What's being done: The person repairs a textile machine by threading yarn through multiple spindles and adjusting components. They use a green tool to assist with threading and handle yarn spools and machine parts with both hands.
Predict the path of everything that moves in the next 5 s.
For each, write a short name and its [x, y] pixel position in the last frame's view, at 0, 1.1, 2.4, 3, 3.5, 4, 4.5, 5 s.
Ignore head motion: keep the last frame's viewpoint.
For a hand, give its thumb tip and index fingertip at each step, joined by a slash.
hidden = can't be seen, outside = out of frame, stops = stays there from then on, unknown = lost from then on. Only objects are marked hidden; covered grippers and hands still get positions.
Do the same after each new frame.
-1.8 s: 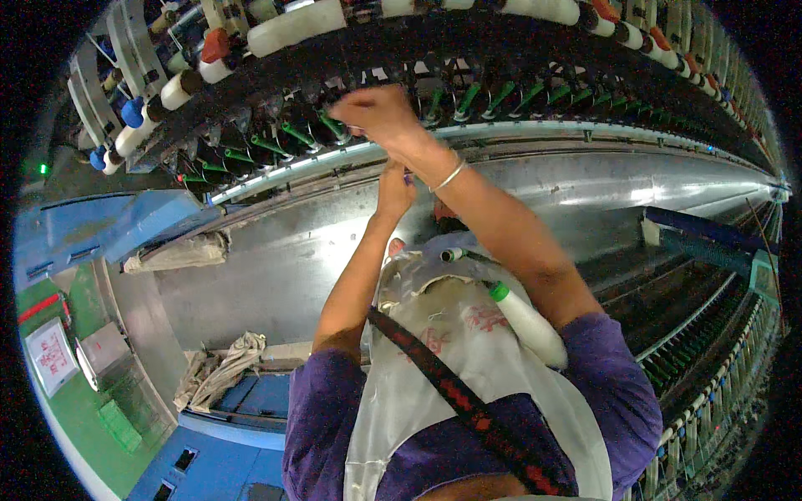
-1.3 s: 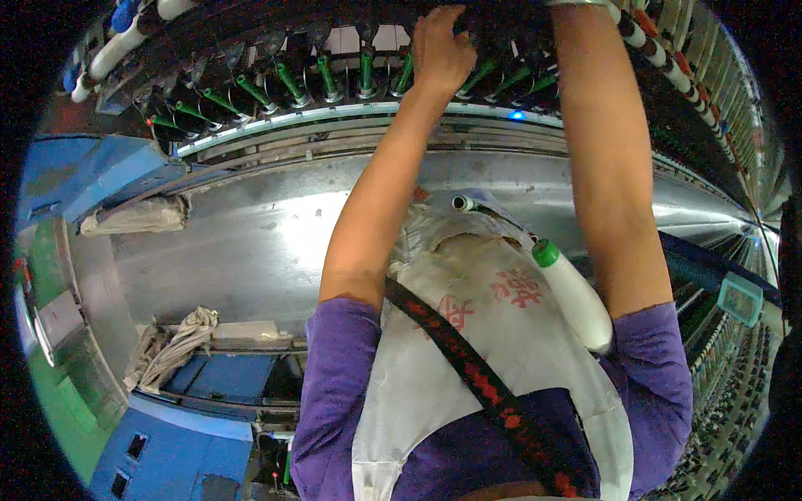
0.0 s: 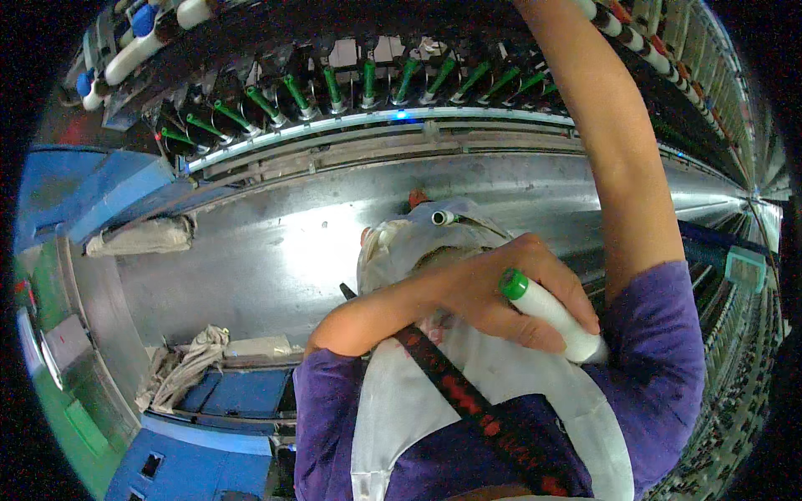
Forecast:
white yarn bobbin with green tip: [554, 317] [645, 274] [654, 214] [664, 229] [667, 228] [647, 222] [572, 234] [555, 239]
thin wooden stick: [768, 194] [768, 194] [768, 194] [768, 194] [768, 194] [695, 111] [501, 27] [489, 36]
left hand: [549, 352]/[583, 329] [522, 204]/[512, 184] [649, 218]/[645, 205] [664, 241]/[665, 227] [667, 244]/[663, 228] [646, 242]/[650, 229] [575, 252]/[584, 246] [556, 258]/[567, 253]
right hand: outside [614, 254]/[607, 255] outside outside outside unknown

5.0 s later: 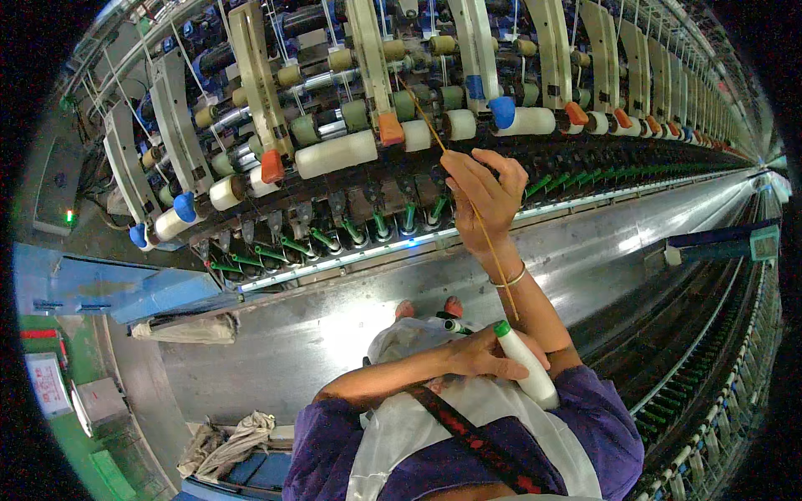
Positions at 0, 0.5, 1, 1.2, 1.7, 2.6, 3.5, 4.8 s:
white yarn bobbin with green tip: [528, 364] [529, 364] [527, 363] [528, 363] [526, 367] [503, 381] [514, 374] [647, 329]
left hand: [526, 381]/[542, 368] [526, 379]/[543, 365] [525, 379]/[542, 365] [525, 379]/[544, 365] [521, 383]/[540, 368] [492, 391]/[517, 375] [516, 391]/[528, 378] [659, 340]/[662, 329]
right hand: [448, 179]/[449, 160] [449, 179]/[449, 158] [448, 180]/[450, 159] [448, 181]/[450, 160] [443, 173]/[440, 157] [340, 79]/[350, 68] [398, 130]/[407, 125] [720, 198]/[714, 208]

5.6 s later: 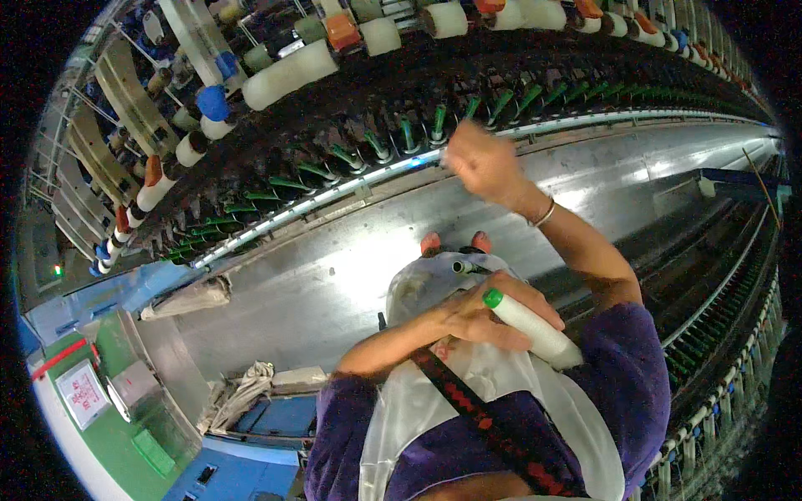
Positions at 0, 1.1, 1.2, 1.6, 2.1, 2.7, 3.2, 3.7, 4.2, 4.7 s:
white yarn bobbin with green tip: [534, 328] [541, 325] [542, 334] [599, 287] stops
left hand: [519, 352]/[554, 328] [541, 292]/[541, 295] [545, 299]/[539, 300] [468, 209]/[472, 211] [401, 191]/[412, 200] [420, 157]/[418, 157] [402, 159]/[400, 158] [406, 138]/[402, 136] [425, 165]/[405, 152] [431, 144]/[409, 139]
right hand: [450, 155]/[455, 147] [446, 203]/[449, 208] [443, 207]/[447, 209] [460, 207]/[459, 194] [488, 176]/[477, 185] [512, 152]/[506, 159] [495, 132]/[488, 136] [474, 157]/[463, 163] [450, 177]/[440, 180] [398, 139]/[390, 136]

